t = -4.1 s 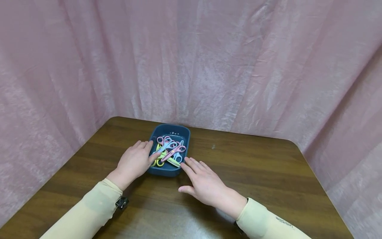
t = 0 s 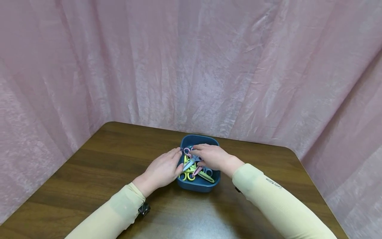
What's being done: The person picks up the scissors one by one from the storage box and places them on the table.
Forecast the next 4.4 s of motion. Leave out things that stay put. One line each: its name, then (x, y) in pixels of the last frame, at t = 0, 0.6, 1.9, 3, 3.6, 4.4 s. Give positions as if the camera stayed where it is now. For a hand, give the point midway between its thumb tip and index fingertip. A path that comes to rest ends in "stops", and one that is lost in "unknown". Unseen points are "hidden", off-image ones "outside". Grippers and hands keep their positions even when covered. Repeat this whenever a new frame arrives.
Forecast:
light blue scissors: (193, 161) (194, 161) (199, 170) (205, 163) (207, 163) (212, 155)
right hand: (192, 158) (193, 161) (198, 168) (204, 163) (207, 166) (215, 158)

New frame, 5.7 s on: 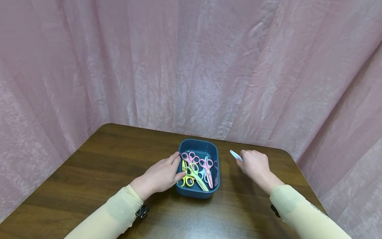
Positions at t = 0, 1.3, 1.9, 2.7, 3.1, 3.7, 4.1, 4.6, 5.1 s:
light blue scissors: (238, 157) (241, 164) (242, 165) (242, 166) (243, 166) (243, 167) (243, 167) (243, 166) (247, 164)
right hand: (239, 161) (242, 166) (241, 165) (240, 171) (238, 178) (237, 182) (238, 181) (238, 181) (241, 178)

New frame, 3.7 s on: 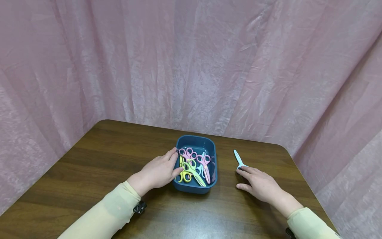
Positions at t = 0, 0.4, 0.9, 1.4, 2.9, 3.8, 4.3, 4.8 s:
light blue scissors: (241, 163) (240, 162) (240, 162) (244, 160) (271, 158) (278, 156) stops
right hand: (234, 177) (235, 176) (235, 176) (238, 174) (261, 168) (268, 164) stops

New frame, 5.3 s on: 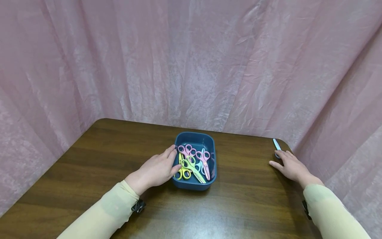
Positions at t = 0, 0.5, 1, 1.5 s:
right hand: (270, 156) (265, 154) (249, 153) (234, 152)

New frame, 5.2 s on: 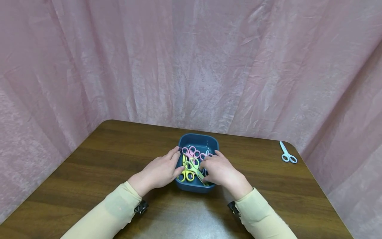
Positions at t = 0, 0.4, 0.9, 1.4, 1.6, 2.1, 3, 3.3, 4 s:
light green scissors: (197, 171) (197, 171) (197, 169) (196, 169) (196, 169) (195, 169) (193, 163) (193, 161) (194, 156)
right hand: (199, 177) (200, 178) (198, 178) (199, 177) (198, 177) (197, 174) (195, 170) (194, 168) (195, 164)

